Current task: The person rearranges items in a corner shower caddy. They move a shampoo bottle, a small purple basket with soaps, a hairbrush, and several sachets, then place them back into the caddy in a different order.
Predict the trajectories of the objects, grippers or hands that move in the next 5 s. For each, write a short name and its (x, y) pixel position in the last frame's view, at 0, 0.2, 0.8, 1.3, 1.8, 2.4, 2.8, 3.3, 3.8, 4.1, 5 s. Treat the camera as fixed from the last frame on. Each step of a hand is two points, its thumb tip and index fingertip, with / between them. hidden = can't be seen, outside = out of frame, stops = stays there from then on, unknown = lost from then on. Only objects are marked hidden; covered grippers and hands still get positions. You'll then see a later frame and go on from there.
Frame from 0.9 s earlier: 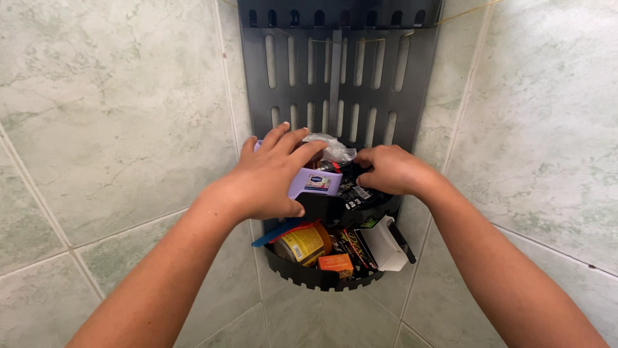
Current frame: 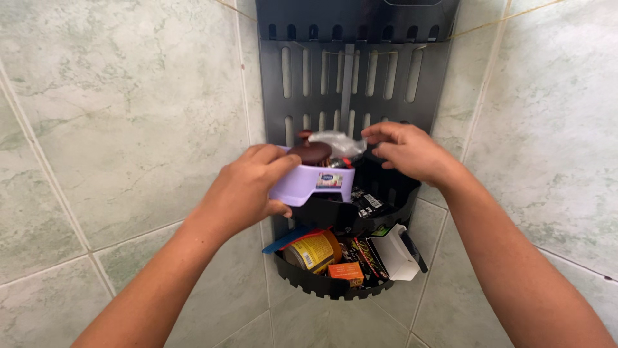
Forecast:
lavender plastic bowl holding a brush and small items: (309, 178) (306, 162) (307, 164) (299, 157) (293, 143) (317, 168) (334, 186) (329, 191) stops
stack of black Dexe sachets: (367, 203) (367, 203) (345, 202) (353, 200) (371, 182) (439, 158) (473, 174) (450, 182) (408, 174) (396, 218) (407, 242)
left hand: (286, 215)/(296, 158) (282, 202)/(288, 140) (284, 204)/(290, 143) (278, 199)/(281, 136) (273, 190)/(269, 123) (299, 206)/(302, 147) (319, 220)/(335, 167) (319, 231)/(332, 161) (369, 219)/(333, 159) (368, 214)/(378, 192) (372, 220)/(379, 215)
right hand: (379, 150)/(363, 136) (382, 156)/(368, 142) (362, 227)/(328, 193) (358, 209)/(343, 181) (373, 170)/(370, 157) (463, 146)/(462, 140) (501, 164)/(501, 153) (476, 172)/(473, 163) (437, 169)/(446, 164) (433, 210)/(440, 197) (537, 252)/(522, 239)

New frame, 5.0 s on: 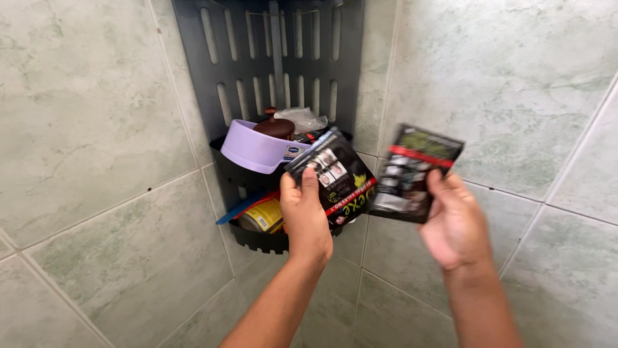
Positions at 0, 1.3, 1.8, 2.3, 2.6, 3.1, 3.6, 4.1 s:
stack of black Dexe sachets: (334, 180) (324, 183) (309, 180) (339, 199) (342, 201) (312, 211) (320, 205) (345, 202)
left hand: (306, 169)/(313, 164) (322, 215)/(313, 195) (314, 217)/(294, 196) (310, 219)/(318, 191) (305, 213)/(326, 196) (271, 206)/(291, 197) (288, 202)/(302, 187) (313, 209)/(323, 191)
right hand: (435, 172)/(425, 164) (360, 199)/(358, 176) (332, 211)/(328, 178) (344, 192)/(348, 164) (345, 201)/(354, 162) (384, 229)/(376, 221) (387, 217)/(378, 211) (348, 199)/(353, 182)

